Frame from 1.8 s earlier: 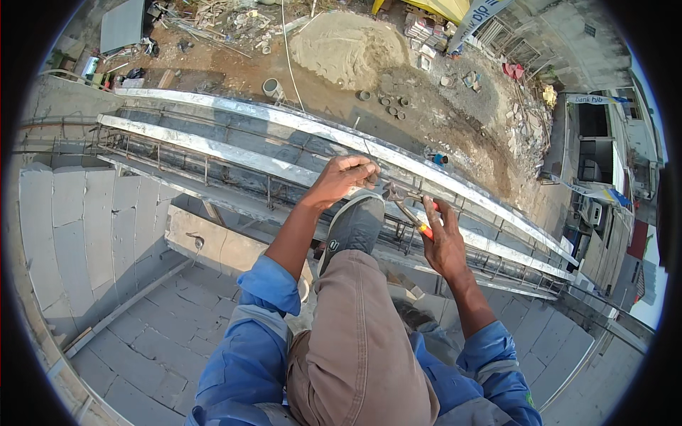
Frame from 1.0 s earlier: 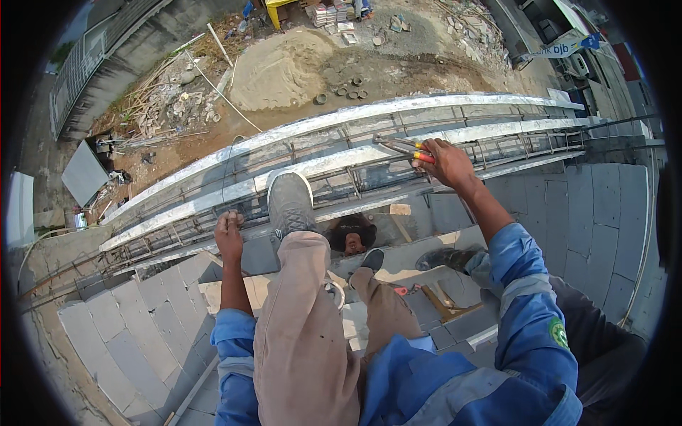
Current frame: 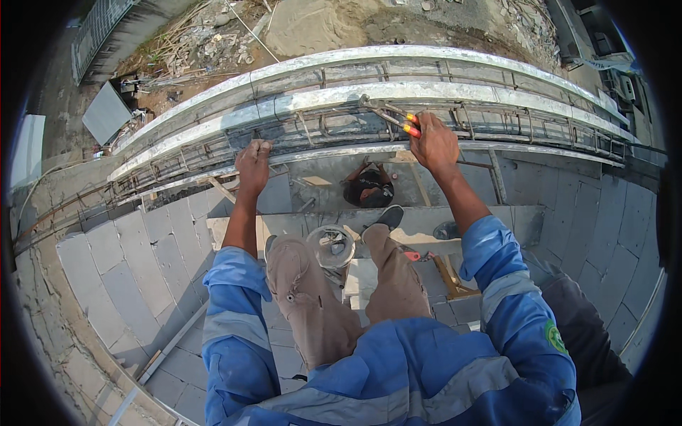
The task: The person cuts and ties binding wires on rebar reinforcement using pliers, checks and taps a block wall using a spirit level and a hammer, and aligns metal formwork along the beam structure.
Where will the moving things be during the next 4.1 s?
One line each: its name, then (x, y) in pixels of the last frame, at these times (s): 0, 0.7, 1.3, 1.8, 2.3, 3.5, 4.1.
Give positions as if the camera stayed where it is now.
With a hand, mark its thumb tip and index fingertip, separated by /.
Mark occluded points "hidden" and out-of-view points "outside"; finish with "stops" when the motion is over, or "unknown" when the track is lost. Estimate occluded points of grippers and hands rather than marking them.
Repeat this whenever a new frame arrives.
pliers with red and yellow handles: (392, 115) (396, 118) (362, 105) (134, 221) (121, 356) (135, 381) outside
piece of thin binding wire: (258, 115) (259, 117) (144, 248) (107, 360) (163, 423) (178, 407) (175, 401)
left hand: (266, 144)/(268, 144) (268, 147)/(270, 146) (181, 263)/(182, 258) (144, 369)/(141, 367) outside/(198, 423) (207, 408)/(199, 406) outside
right hand: (413, 131)/(421, 123) (418, 134)/(425, 124) (375, 119)/(373, 110) (139, 232)/(145, 224) (127, 360)/(127, 354) (141, 385)/(138, 376) (200, 419)/(197, 422)

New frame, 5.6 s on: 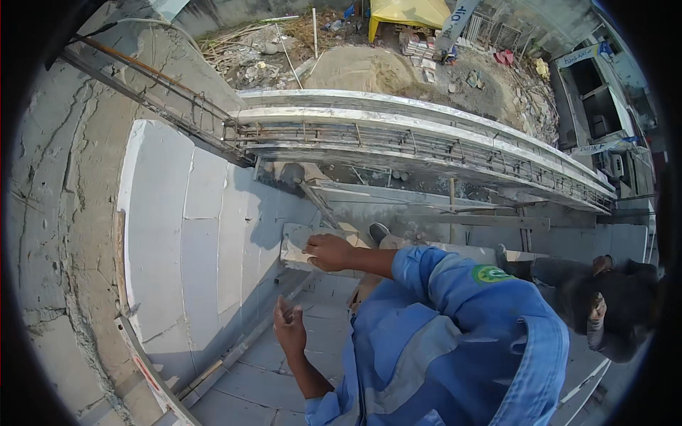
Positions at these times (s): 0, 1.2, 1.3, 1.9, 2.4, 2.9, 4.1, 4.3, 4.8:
left hand: (299, 309)/(280, 298) (360, 271)/(348, 273) (360, 273)/(349, 274) (391, 138)/(385, 121) (399, 142)/(387, 126) (403, 139)/(397, 120) (394, 185)/(381, 167) (392, 187)/(378, 169) (399, 182)/(384, 165)
right hand: (313, 262)/(306, 254) (419, 280)/(419, 284) (413, 293)/(413, 299) (380, 300)/(379, 305) (443, 217)/(446, 219) (456, 157)/(457, 168) (447, 153)/(446, 166) stops

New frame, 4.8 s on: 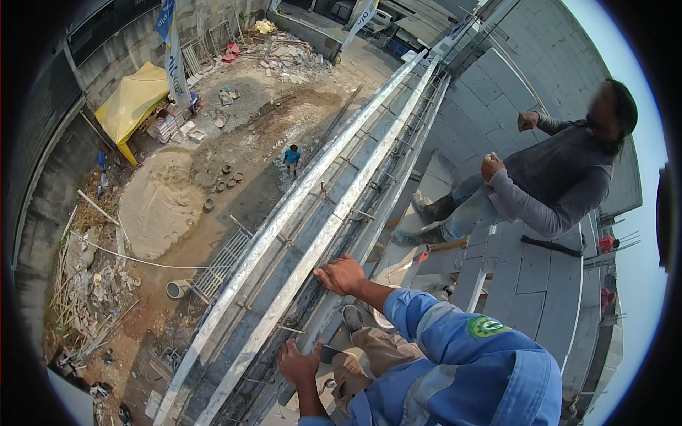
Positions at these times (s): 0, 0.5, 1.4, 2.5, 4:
right hand: (318, 273)/(324, 275) (318, 271)/(325, 271) (337, 264)/(341, 248) (371, 235)/(351, 237) (350, 275)/(331, 282)

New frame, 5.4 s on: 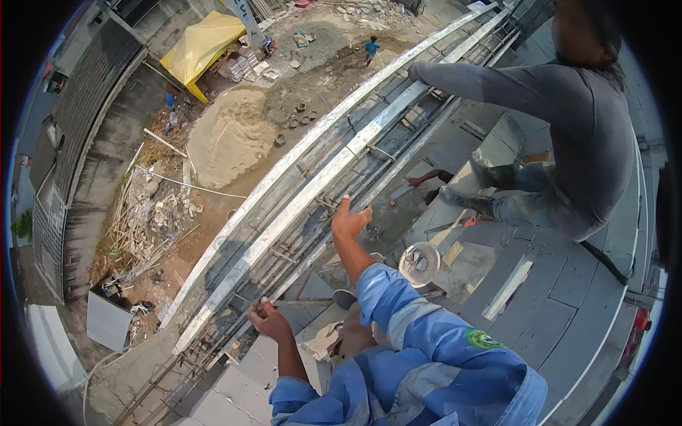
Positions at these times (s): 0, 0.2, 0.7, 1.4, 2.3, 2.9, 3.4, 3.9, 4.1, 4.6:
left hand: (269, 298)/(257, 299) (253, 347)/(271, 336) (240, 325)/(261, 319) (245, 323)/(263, 318) (258, 308)/(271, 311) (248, 314)/(266, 316) stops
right hand: (345, 197)/(369, 206) (354, 193)/(375, 207) (365, 182)/(372, 202) (365, 182)/(372, 201) (367, 175)/(380, 194) (369, 176)/(382, 193) (369, 177)/(380, 196) (367, 179)/(382, 186) (376, 175)/(390, 177) (370, 179)/(384, 191)

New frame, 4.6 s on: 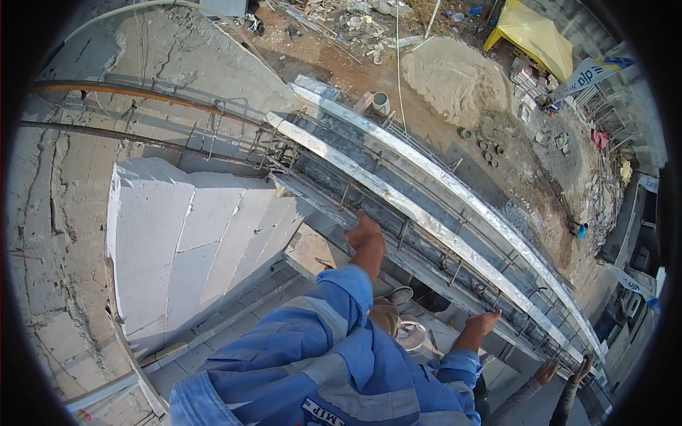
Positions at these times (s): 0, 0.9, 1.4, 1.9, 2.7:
left hand: (363, 211)/(361, 232) (341, 218)/(338, 211) (352, 216)/(346, 207) (347, 208)/(340, 202) (339, 202)/(337, 184)
right hand: (501, 310)/(488, 316) (490, 298)/(473, 310) (491, 292)/(476, 303) (490, 291)/(475, 302) (494, 290)/(479, 293)

